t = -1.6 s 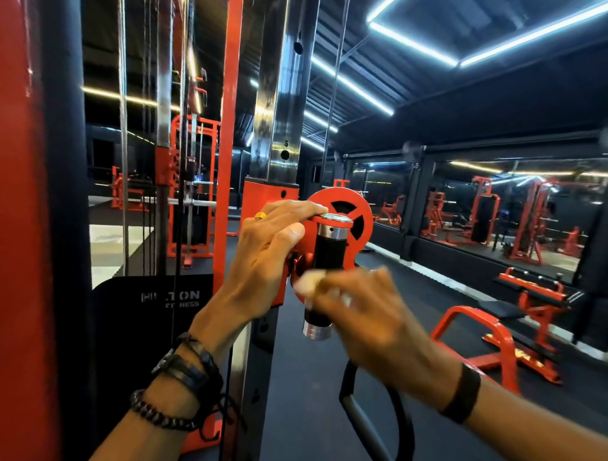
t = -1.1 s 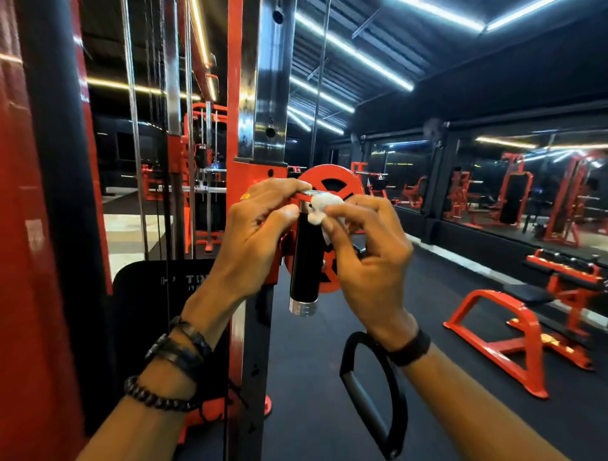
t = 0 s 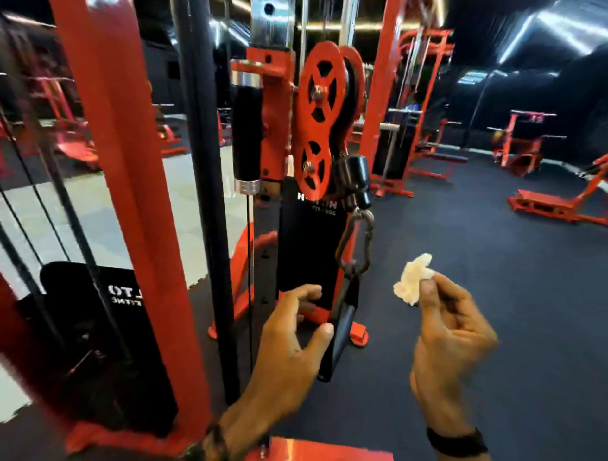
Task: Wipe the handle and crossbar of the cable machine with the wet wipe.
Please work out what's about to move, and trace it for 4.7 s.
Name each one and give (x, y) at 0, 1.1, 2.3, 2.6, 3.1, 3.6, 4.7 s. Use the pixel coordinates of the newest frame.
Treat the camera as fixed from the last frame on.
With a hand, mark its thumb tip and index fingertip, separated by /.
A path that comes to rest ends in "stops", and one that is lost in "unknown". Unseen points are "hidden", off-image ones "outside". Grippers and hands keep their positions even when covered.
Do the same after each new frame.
white wet wipe: (412, 278) (416, 347) (417, 384) (432, 334) (418, 368) (428, 327) (443, 336)
black D-shaped cable handle: (340, 323) (373, 341) (388, 335) (395, 334) (395, 329) (394, 333) (404, 333)
left hand: (329, 328)/(323, 292) (347, 319)/(363, 352) (371, 317)/(386, 355) (379, 317)/(395, 354) (381, 316)/(400, 353) (382, 317)/(396, 354) (394, 314)/(412, 349)
right hand: (429, 280)/(432, 273) (418, 356)/(412, 343) (422, 404)/(423, 405) (437, 340)/(439, 341) (419, 372)/(419, 363) (431, 330)/(430, 328) (443, 346)/(448, 345)

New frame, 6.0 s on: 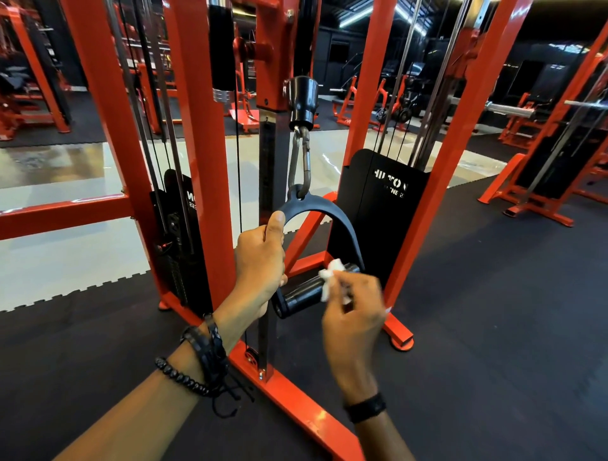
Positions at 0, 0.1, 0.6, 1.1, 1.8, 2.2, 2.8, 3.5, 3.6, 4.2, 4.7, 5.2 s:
white wet wipe: (332, 273) (295, 288) (318, 293) (358, 284) (350, 263) (362, 262) (371, 266) (360, 267) (367, 260) (373, 262) (349, 286) (319, 298)
right hand: (333, 280)/(332, 277) (298, 304)/(296, 295) (322, 302)/(322, 300) (355, 291)/(360, 285) (356, 270)/(353, 262) (372, 270)/(370, 264) (378, 274)/(378, 268) (367, 273)/(366, 264) (375, 268)/(374, 258) (380, 272)/(379, 265) (356, 287)/(359, 284) (322, 305)/(324, 301)

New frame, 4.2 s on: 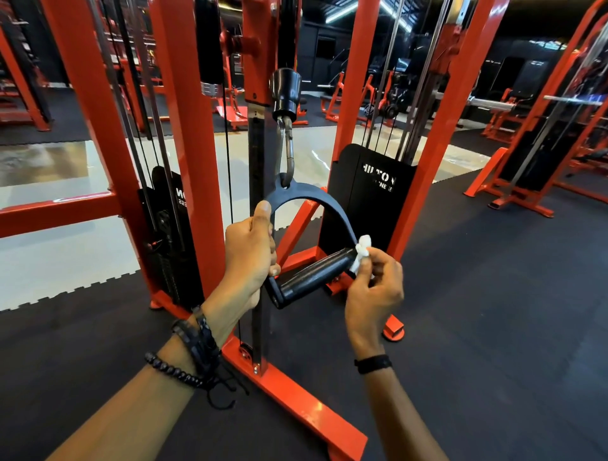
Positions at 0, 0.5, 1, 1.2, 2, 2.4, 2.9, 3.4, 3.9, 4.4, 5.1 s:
white wet wipe: (362, 250) (339, 273) (311, 285) (356, 258) (335, 259) (319, 278) (352, 262) (321, 239) (351, 174) (560, 189) outside
black D-shaped cable handle: (311, 243) (311, 243) (309, 242) (309, 241) (306, 239) (306, 237) (300, 238) (286, 217) (286, 233) (285, 219) (285, 219)
left hand: (265, 199)/(270, 234) (264, 200)/(270, 234) (262, 200)/(266, 234) (260, 198)/(265, 233) (256, 198)/(261, 232) (255, 198)/(261, 232) (272, 202)/(273, 237) (257, 194)/(254, 185) (291, 174)/(295, 183) (496, 186)/(496, 196) outside
right hand: (369, 259)/(368, 252) (346, 274)/(348, 271) (314, 292)/(316, 287) (357, 266)/(360, 259) (344, 267)/(340, 258) (335, 287)/(328, 283) (364, 271)/(359, 265) (336, 246)/(325, 244) (366, 180)/(362, 173) (560, 193)/(565, 187) outside

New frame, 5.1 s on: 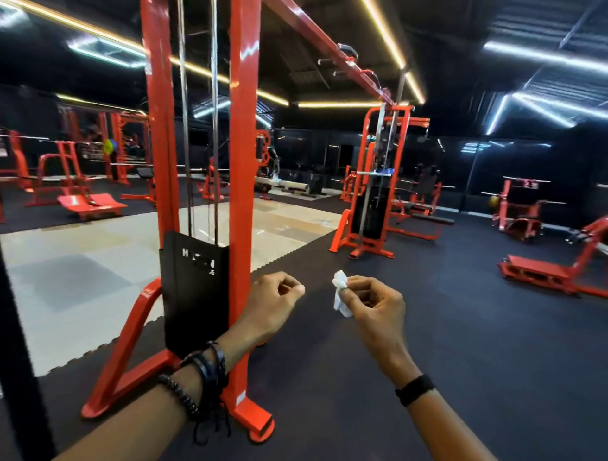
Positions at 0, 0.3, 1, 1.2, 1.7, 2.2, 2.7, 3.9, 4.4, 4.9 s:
white wet wipe: (340, 290) (359, 228) (287, 225) (210, 256) outside outside outside outside outside outside
left hand: (306, 284)/(305, 291) (337, 238)/(338, 243) (262, 250)/(263, 251) (175, 280)/(175, 281) outside outside outside outside outside outside
right hand: (342, 286)/(344, 286) (360, 228)/(362, 226) (283, 226)/(285, 222) (202, 258)/(198, 244) outside outside outside outside outside outside

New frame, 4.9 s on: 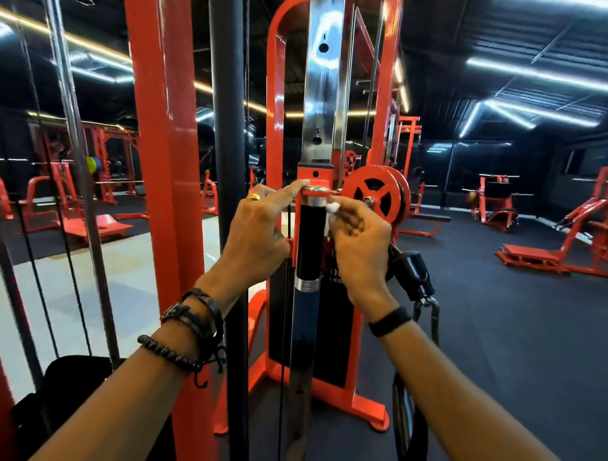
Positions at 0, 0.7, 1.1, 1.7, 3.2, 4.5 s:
white wet wipe: (331, 213) (584, 286) outside (544, 213) (403, 181) (360, 166)
left hand: (269, 231)/(300, 175) (573, 292)/(576, 259) (606, 269)/(606, 249) (520, 217)/(519, 212) (397, 185)/(391, 181) (356, 155)/(349, 159)
right hand: (329, 218)/(330, 199) (600, 289)/(600, 282) outside (548, 212)/(546, 210) (405, 180)/(404, 179) (360, 169)/(360, 167)

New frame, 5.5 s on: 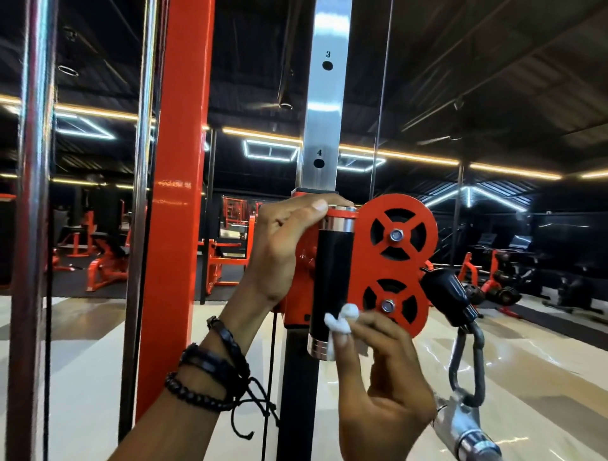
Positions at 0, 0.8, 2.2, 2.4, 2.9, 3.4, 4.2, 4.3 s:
white wet wipe: (340, 319) (354, 299) (320, 256) (315, 301) (306, 301) (315, 279) (329, 219) (317, 312)
left hand: (316, 204)/(348, 201) (315, 203)/(349, 205) (318, 202)/(344, 220) (319, 203)/(349, 205) (319, 200)/(351, 208) (320, 200)/(351, 205) stops
right hand: (337, 311)/(345, 302) (349, 308)/(343, 293) (367, 219)/(297, 255) (351, 247)/(296, 291) (359, 286)/(305, 290) (315, 321)/(312, 297) (321, 269)/(321, 253) (311, 332)/(309, 313)

